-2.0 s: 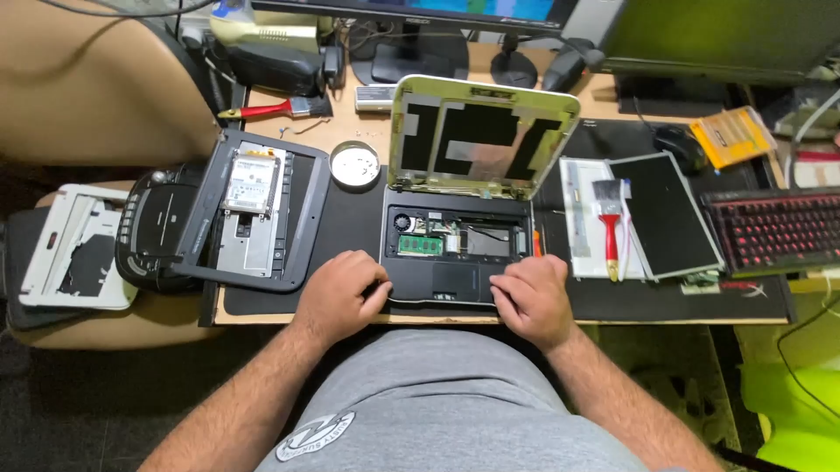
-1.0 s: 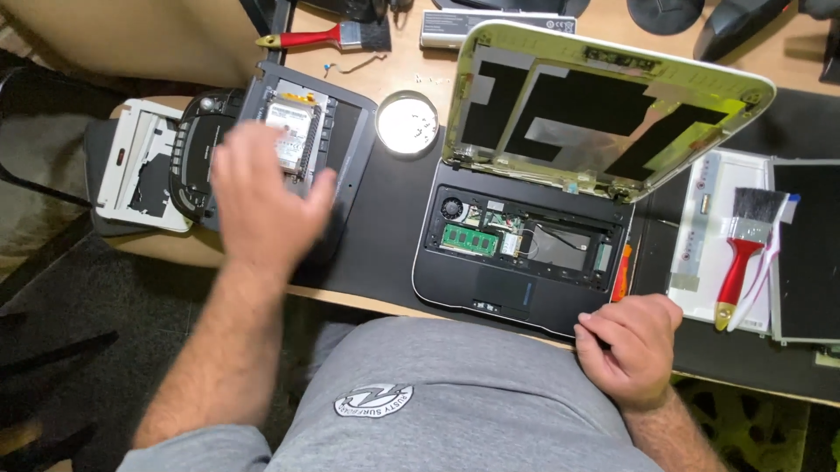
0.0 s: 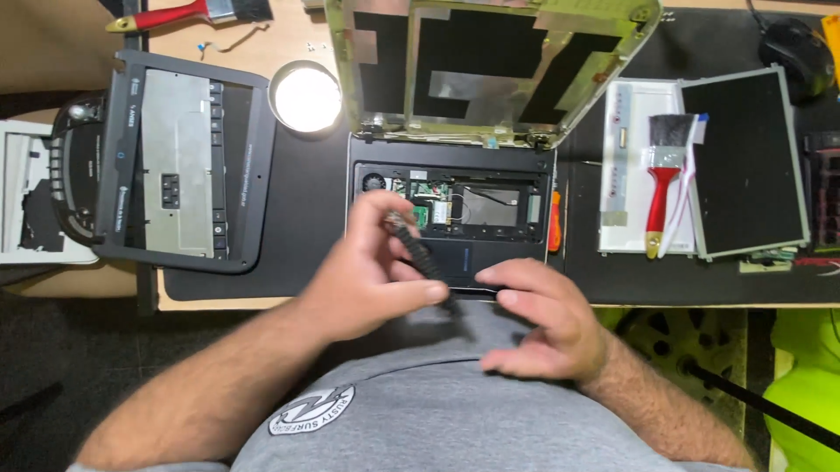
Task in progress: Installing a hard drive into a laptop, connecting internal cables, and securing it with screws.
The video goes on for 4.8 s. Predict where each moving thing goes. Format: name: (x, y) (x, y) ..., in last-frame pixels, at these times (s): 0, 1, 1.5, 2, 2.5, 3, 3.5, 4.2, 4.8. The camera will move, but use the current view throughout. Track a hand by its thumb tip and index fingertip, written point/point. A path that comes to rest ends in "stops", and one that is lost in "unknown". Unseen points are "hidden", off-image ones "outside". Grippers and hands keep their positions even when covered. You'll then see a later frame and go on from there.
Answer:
laptop hard drive with white label: (423, 260) (541, 251) (529, 221) (500, 210) stops
thin internal laptop cable: (486, 195) (482, 196) hidden hidden hidden hidden hidden (435, 197) (440, 201)
left hand: (441, 292)/(411, 217) (432, 191)/(437, 195) (460, 194)/(457, 198) (459, 193)/(450, 197) (447, 204)/(445, 194) (444, 206)/(442, 194) (430, 197)/(453, 177) (397, 177)/(405, 175) (406, 184)/(407, 188)
right hand: (483, 369)/(502, 296) (534, 283)/(559, 249) (525, 253)/(543, 219) (496, 243)/(505, 209) (500, 233)/(497, 218) (497, 240)/(492, 216) (490, 240)/(490, 222) (527, 242)/(525, 204) (519, 239)/(522, 209)

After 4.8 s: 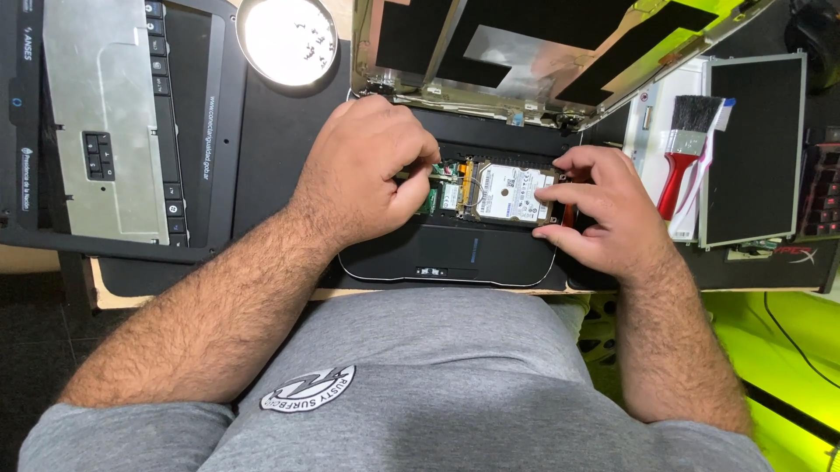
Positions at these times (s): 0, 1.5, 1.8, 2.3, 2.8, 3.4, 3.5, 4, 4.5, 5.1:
laptop hard drive with white label: (511, 194) (502, 191) (496, 192) (501, 191) (485, 204) stops
left hand: (420, 161)/(423, 167) (439, 159)/(426, 168) (438, 163)/(428, 168) (438, 164)/(425, 168) (437, 166)/(426, 172) (431, 161)/(419, 167) (433, 167)/(419, 167) (437, 167)/(429, 161) (433, 169)/(431, 161) (430, 165)/(426, 162)
right hand: (534, 225)/(540, 192) (520, 224)/(530, 176) (491, 208)/(494, 173) (495, 210)/(497, 174) (469, 161)/(475, 161) (465, 171)/(466, 165) (462, 173)/(459, 162) (461, 168)/(471, 171) stops

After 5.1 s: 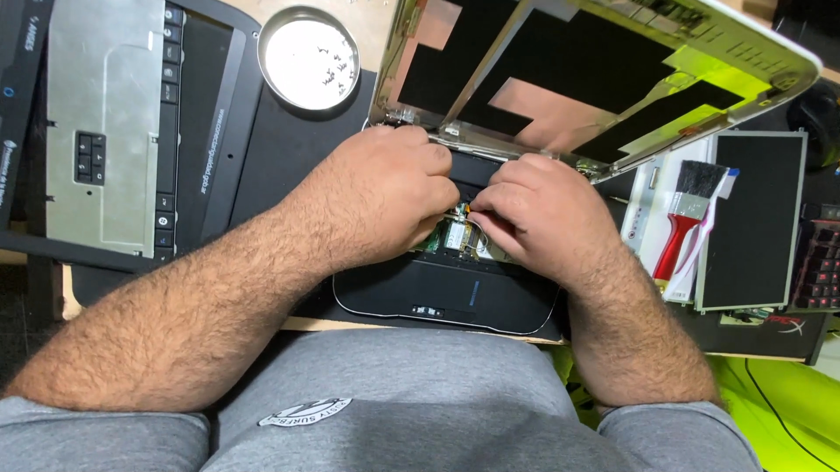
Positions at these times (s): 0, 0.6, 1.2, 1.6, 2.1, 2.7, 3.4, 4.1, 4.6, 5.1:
left hand: (443, 203)/(439, 199) (442, 204)/(429, 208) (442, 205)/(428, 211) (442, 204)/(428, 211) (443, 206)/(428, 213) (445, 205)/(429, 218) (444, 204)/(424, 221) (443, 204)/(428, 222) (444, 209)/(436, 221) (440, 216)/(439, 218)

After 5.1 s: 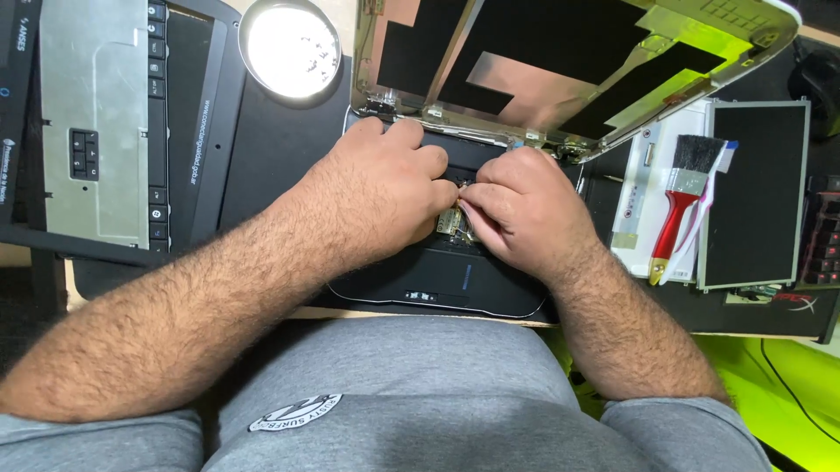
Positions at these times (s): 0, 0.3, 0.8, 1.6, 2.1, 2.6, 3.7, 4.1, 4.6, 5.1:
orange and red screwdriver: hidden hidden hidden (567, 230) (567, 230) (567, 230) (683, 243) (534, 199) (540, 200) (531, 193)
round metal tin of screws: (290, 50) (290, 50) (290, 50) (290, 50) (290, 50) (290, 50) (290, 50) (290, 50) (292, 52) (297, 114)
thin internal laptop cable: (461, 199) (462, 201) (452, 197) (442, 194) (438, 191) (437, 193) (450, 206) (444, 204) stops
left hand: (428, 200)/(427, 202) (427, 198)/(422, 195) (415, 185)/(398, 191) (416, 176)/(411, 178) (411, 181)/(413, 177) (413, 176)/(415, 169) (428, 209)/(410, 209) (377, 138)/(351, 166) (322, 111)/outside (313, 128)/(291, 84)
right hand: (462, 198)/(462, 194) (477, 197)/(471, 190) (473, 208)/(474, 201) (807, 223)/(825, 221) (607, 269)/(601, 255) (578, 277)/(581, 238) (682, 263)/(708, 227) (521, 212)/(532, 181) (528, 210)/(539, 178) (522, 200)/(530, 172)

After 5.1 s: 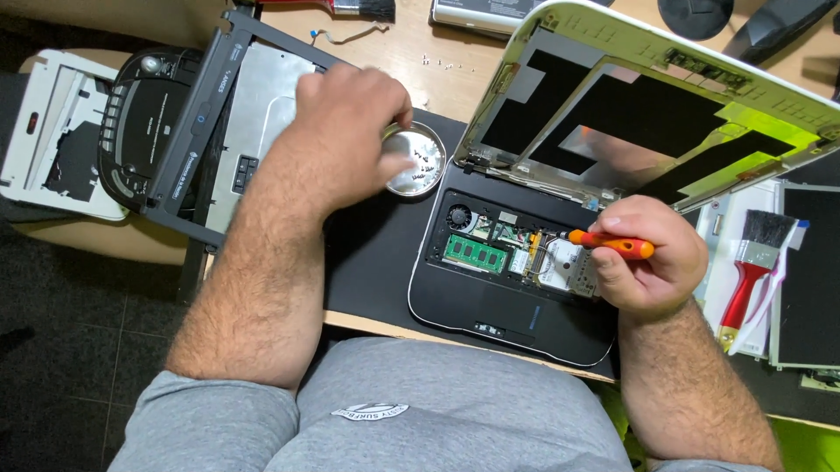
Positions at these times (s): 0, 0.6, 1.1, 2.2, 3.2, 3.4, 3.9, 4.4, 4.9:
orange and red screwdriver: (605, 243) (604, 246) (604, 248) (714, 258) (655, 273) (645, 264) (653, 266) (732, 279) (682, 267)
left hand: (418, 171)/(408, 135) (413, 157)/(418, 150) (419, 160)/(429, 157) (558, 232)/(558, 239) (568, 245)/(558, 247) (565, 248)/(554, 251) (568, 249)/(561, 249) (567, 329)/(586, 283) (535, 331)/(562, 285)
right hand: (596, 248)/(605, 225) (593, 253)/(602, 227) (590, 255)/(600, 228) (737, 277)/(742, 243) (640, 294)/(664, 247) (624, 284)/(670, 245) (626, 283)/(691, 262) (711, 283)/(800, 284) (670, 272)/(729, 261)

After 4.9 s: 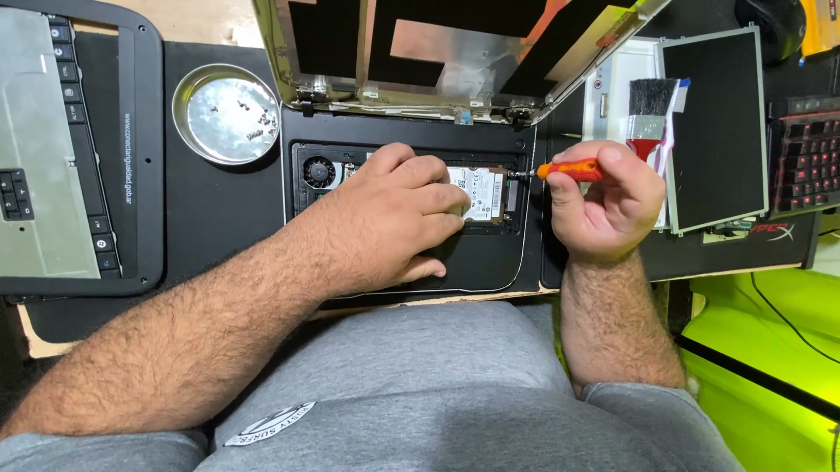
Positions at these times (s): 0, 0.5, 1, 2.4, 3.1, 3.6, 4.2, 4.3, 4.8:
orange and red screwdriver: (564, 170) (554, 168) (555, 169) (549, 164) (549, 173) (551, 169) (556, 173) (556, 174) (566, 171)
round metal tin of screws: (226, 114) (226, 114) (226, 114) (226, 114) (226, 114) (226, 114) (228, 114) (230, 111) (306, 172)
left hand: (440, 277)/(455, 222) (435, 267)/(451, 223) (435, 269)/(451, 223) (436, 268)/(446, 224) (436, 268)/(446, 225) (435, 268)/(446, 227) (255, 184)/(216, 126) (257, 174)/(220, 130) (322, 230)/(285, 183)
right hand: (556, 177)/(606, 151) (545, 172)/(588, 148) (554, 178)/(589, 165) (568, 174)/(584, 145) (572, 182)/(585, 168) (558, 181)/(589, 168) (564, 179)/(586, 183) (560, 178)/(578, 181) (547, 166)/(592, 183)

